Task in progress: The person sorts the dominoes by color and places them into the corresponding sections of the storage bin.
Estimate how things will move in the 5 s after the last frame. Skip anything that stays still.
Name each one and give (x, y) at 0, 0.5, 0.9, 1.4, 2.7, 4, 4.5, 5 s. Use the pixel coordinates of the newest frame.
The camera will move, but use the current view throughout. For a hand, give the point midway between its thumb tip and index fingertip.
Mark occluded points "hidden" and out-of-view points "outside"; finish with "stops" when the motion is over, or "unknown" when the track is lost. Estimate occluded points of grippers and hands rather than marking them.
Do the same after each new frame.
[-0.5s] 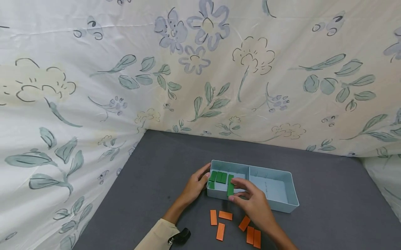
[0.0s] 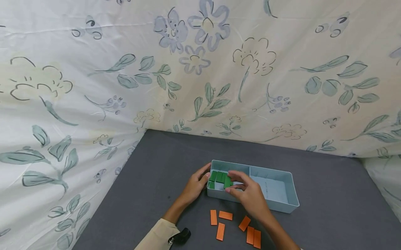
green domino: (228, 183) (224, 180) (222, 180) (220, 181) (216, 183) stops
right hand: (228, 181) (224, 178) (222, 177) (219, 178) (218, 177) (240, 197) (245, 210) (248, 223)

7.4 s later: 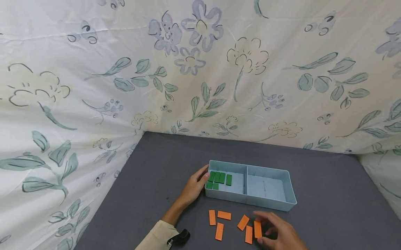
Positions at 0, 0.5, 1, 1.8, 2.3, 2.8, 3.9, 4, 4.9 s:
orange domino: (258, 229) (260, 215) (264, 198) (264, 187) (260, 186) (258, 183) (253, 179) (253, 180) (249, 182)
right hand: (255, 226) (261, 214) (266, 196) (265, 186) (262, 184) (260, 182) (254, 179) stops

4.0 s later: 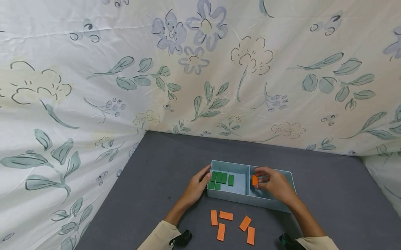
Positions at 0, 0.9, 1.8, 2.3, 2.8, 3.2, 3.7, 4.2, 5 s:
right hand: (256, 180) (255, 181) (259, 183) (260, 193) (261, 205) (257, 218) (255, 224) (251, 228) (247, 234)

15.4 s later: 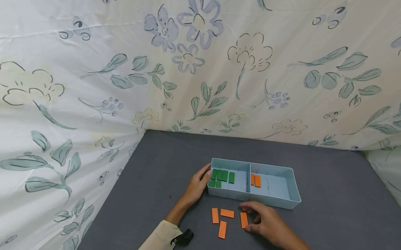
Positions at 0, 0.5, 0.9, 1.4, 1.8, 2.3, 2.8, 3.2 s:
orange domino: (244, 220) (244, 220) (243, 220) (245, 218) (248, 211) (256, 203) (261, 197) (266, 192)
right hand: (243, 220) (241, 221) (240, 220) (244, 216) (248, 209) (257, 203) (263, 197) (267, 192)

